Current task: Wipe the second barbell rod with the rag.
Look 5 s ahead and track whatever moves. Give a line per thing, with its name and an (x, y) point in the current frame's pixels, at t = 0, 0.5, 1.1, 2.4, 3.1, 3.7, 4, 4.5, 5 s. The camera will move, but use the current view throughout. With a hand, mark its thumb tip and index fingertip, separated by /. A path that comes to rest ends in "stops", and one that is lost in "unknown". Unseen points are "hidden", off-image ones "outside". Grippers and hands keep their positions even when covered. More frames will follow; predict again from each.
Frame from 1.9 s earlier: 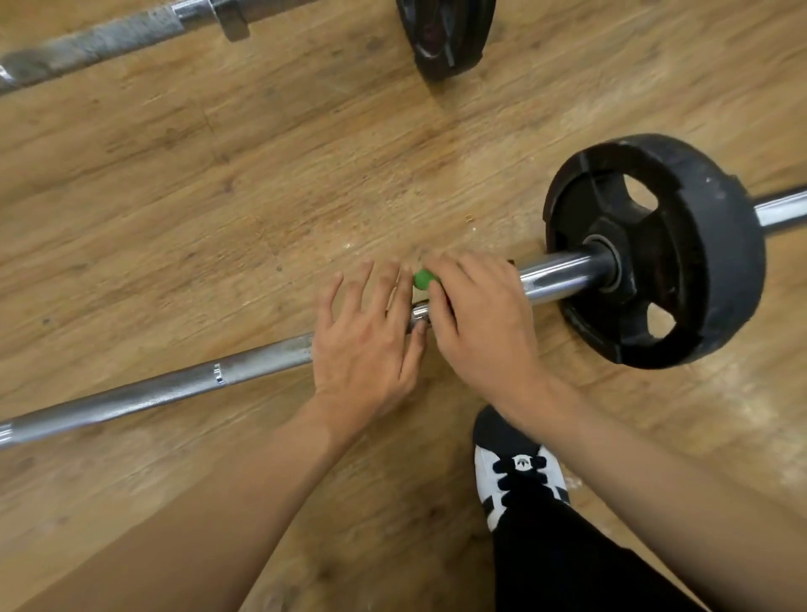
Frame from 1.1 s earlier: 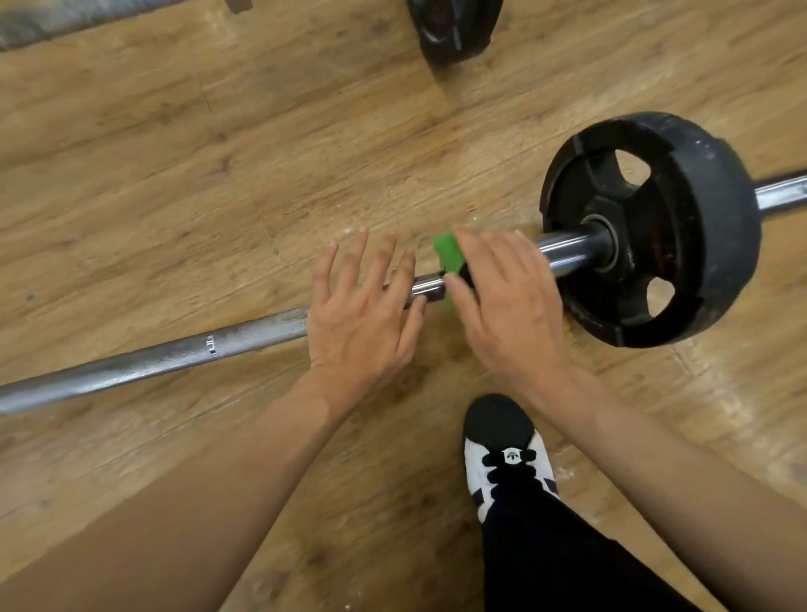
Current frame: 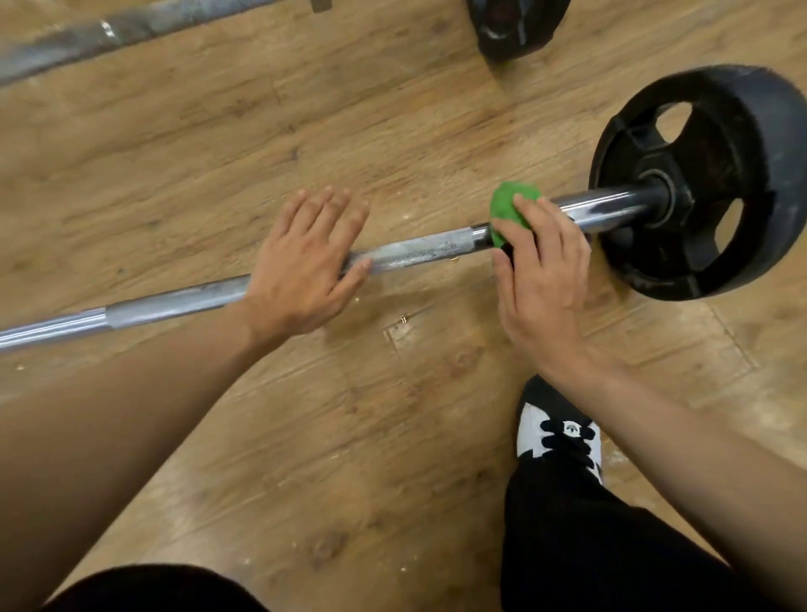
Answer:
green rag with black trim: (512, 206) (486, 187) (446, 198) (421, 193) (353, 190) (338, 208) (409, 180) (393, 180) (372, 155)
steel barbell with black plates: (416, 252) (355, 245) (345, 243) (348, 232) (325, 216) (325, 230) (338, 217) (334, 213) (325, 189)
left hand: (369, 253)/(357, 203) (310, 244)/(287, 201) (312, 237)/(281, 203) (310, 227)/(278, 200) (303, 203)/(283, 180) (295, 208)/(270, 175) (289, 198)/(266, 172) (264, 201)/(255, 175) (257, 173)/(250, 155)
right hand: (505, 240)/(507, 216) (430, 211)/(434, 184) (389, 212)/(388, 201) (423, 202)/(427, 185) (347, 185)/(362, 184) (346, 206)/(348, 195) (417, 177)/(425, 173) (399, 182)/(397, 172) (380, 154)/(381, 145)

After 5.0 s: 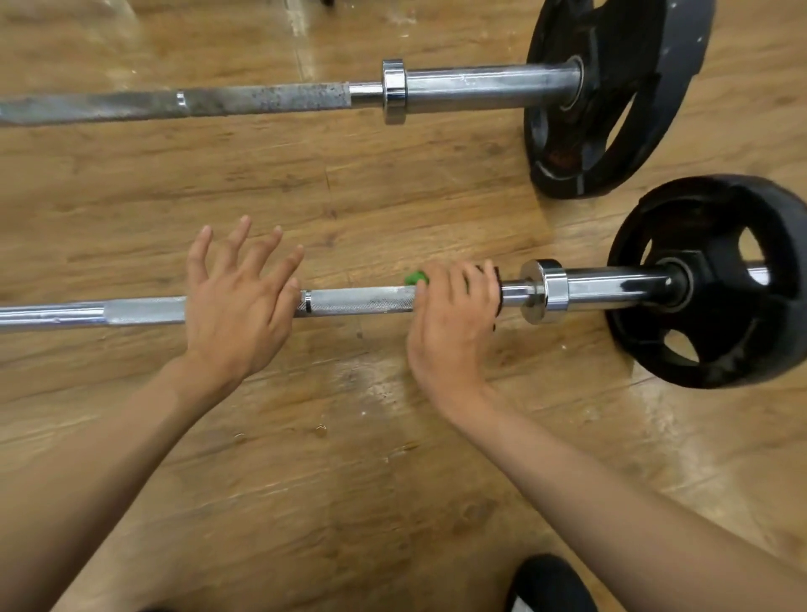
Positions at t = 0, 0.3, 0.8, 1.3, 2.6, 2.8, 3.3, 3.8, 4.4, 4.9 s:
green rag with black trim: (417, 278) (427, 270) (356, 292) (336, 311) (423, 319) (373, 333) (426, 351) (403, 320) (329, 272) (359, 264)
steel barbell with black plates: (359, 300) (363, 293) (313, 311) (293, 330) (311, 342) (311, 353) (317, 368) (316, 328) (299, 286) (317, 275)
left hand: (293, 273)/(289, 247) (293, 265)/(285, 240) (268, 295)/(271, 259) (260, 301)/(259, 284) (261, 326)/(261, 284) (265, 341)/(264, 299) (269, 359)/(267, 313) (274, 316)/(273, 277) (269, 258)/(269, 257) (270, 249)/(271, 248)
right hand: (427, 280)/(428, 268) (440, 280)/(442, 259) (372, 304)/(368, 276) (323, 318)/(325, 295) (434, 330)/(434, 307) (384, 346)/(385, 319) (433, 375)/(432, 328) (408, 337)/(396, 288) (324, 294)/(326, 254) (358, 270)/(374, 259)

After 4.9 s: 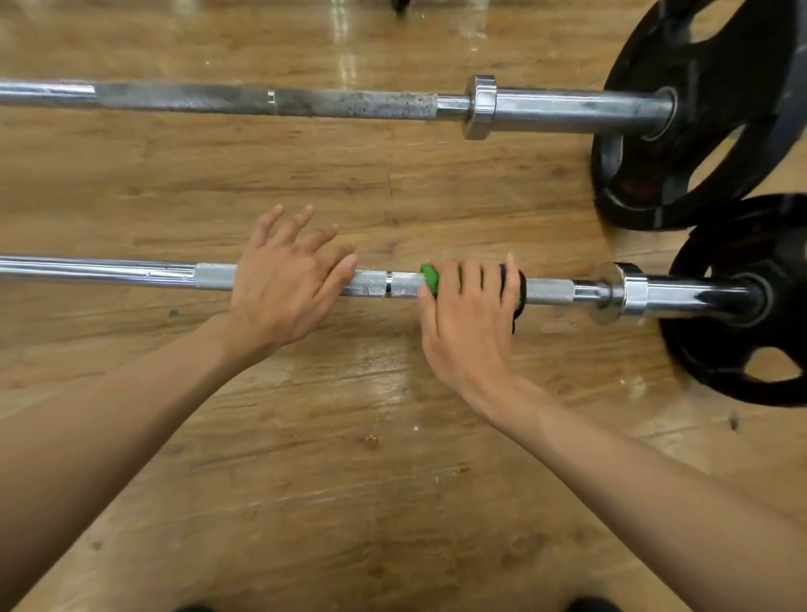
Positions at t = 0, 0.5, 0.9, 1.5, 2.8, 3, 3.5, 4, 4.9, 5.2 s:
green rag with black trim: (432, 278) (463, 290) (460, 328) (373, 428) (422, 410) (412, 379) (363, 354) (496, 372) (459, 415) (468, 415)
steel barbell with black plates: (388, 284) (388, 298) (385, 339) (342, 438) (378, 407) (378, 390) (335, 363) (386, 373) (381, 412) (380, 422)
left hand: (347, 254)/(340, 252) (348, 271)/(343, 252) (342, 316)/(336, 284) (334, 451)/(329, 381) (321, 438)/(354, 362) (324, 399)/(357, 340) (326, 374)/(357, 309) (324, 373)/(360, 322) (317, 411)/(348, 354) (316, 424)/(350, 371)
right hand: (433, 284)/(446, 274) (466, 299)/(478, 293) (455, 322)/(466, 325) (364, 430)/(393, 409) (408, 435)/(432, 400) (396, 379)/(417, 340) (361, 355)/(384, 330) (497, 367)/(503, 337) (470, 423)/(465, 386) (448, 421)/(450, 394)

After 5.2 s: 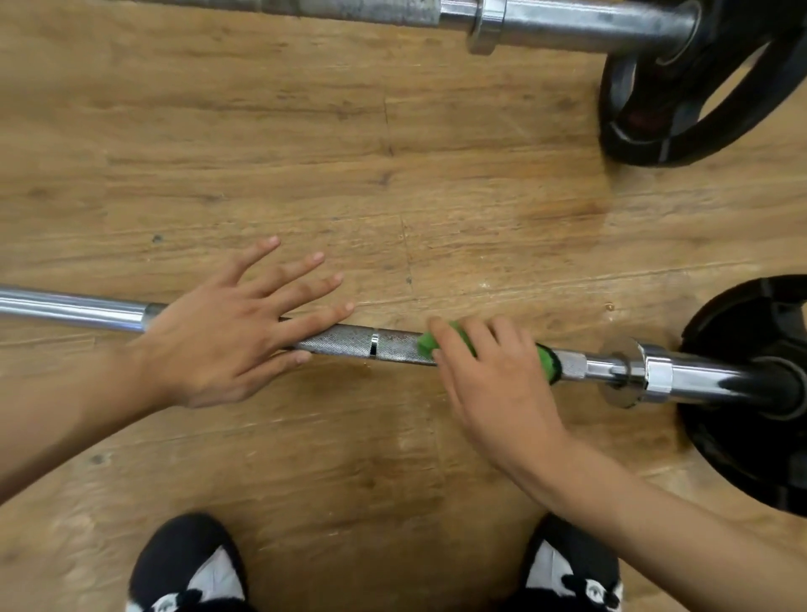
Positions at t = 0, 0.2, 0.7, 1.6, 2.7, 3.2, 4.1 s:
green rag with black trim: (462, 338) (409, 338) (409, 302) (393, 246) (366, 344) (507, 385) (520, 309)
steel barbell with black plates: (375, 343) (361, 340) (367, 302) (341, 253) (336, 353) (348, 372) (379, 304)
left hand: (310, 343)/(344, 295) (315, 339)/(342, 291) (326, 290)/(334, 259) (337, 236)/(316, 231) (316, 350)/(323, 304) (316, 369)/(329, 316) (328, 290)/(342, 259)
right hand: (443, 343)/(444, 319) (403, 352)/(395, 312) (416, 306)/(413, 266) (370, 253)/(355, 207) (365, 344)/(391, 338) (376, 361)/(401, 355) (522, 310)/(529, 293)

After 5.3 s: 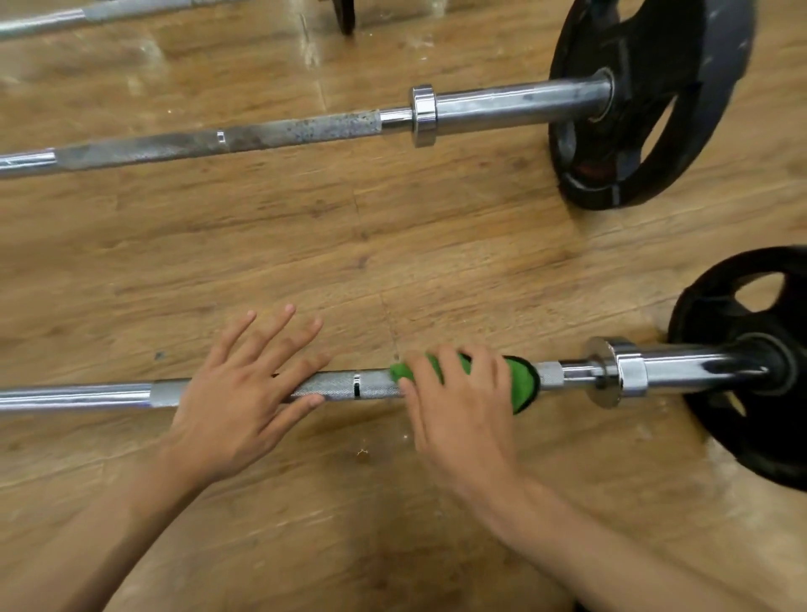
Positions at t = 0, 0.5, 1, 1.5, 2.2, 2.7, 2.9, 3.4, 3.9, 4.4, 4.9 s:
green rag with black trim: (514, 381) (511, 417) (501, 388) (465, 379) (306, 386) (307, 398) (319, 396) (293, 408) (253, 410) (178, 408) (269, 404)
steel barbell with black plates: (358, 385) (354, 419) (325, 398) (276, 395) (211, 406) (223, 403) (227, 404) (204, 411) (193, 412) (148, 410) (202, 407)
left hand: (320, 388)/(319, 352) (317, 423)/(311, 383) (250, 446)/(251, 382) (111, 434)/(129, 375) (104, 420)/(137, 372) (125, 427)/(157, 360) (129, 418)/(151, 362) (123, 420)/(136, 379) (120, 416)/(133, 376) (120, 408)/(136, 354) (122, 404)/(136, 354)
right hand: (410, 373)/(421, 359) (400, 413)/(409, 397) (394, 381)/(405, 370) (357, 388)/(367, 370) (293, 401)/(275, 355) (300, 414)/(322, 367) (303, 410)/(339, 367) (275, 419)/(306, 370) (266, 423)/(227, 373) (172, 420)/(168, 359) (272, 413)/(247, 358)

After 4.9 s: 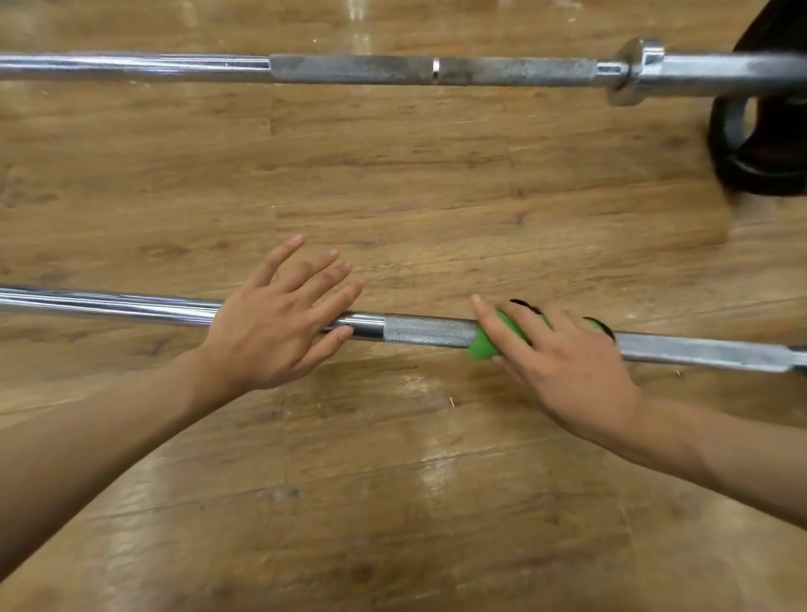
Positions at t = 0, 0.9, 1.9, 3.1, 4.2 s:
green rag with black trim: (497, 336) (410, 318) (439, 387) (467, 458) (571, 307)
steel barbell with black plates: (422, 331) (374, 321) (392, 383) (403, 456) (440, 294)
left hand: (350, 317)/(346, 273) (352, 308)/(351, 269) (355, 418)/(348, 340) (340, 493)/(341, 400) (375, 308)/(361, 247)
right hand: (495, 344)/(479, 288) (421, 323)/(418, 274) (446, 401)/(445, 362) (466, 480)/(431, 417) (574, 316)/(552, 272)

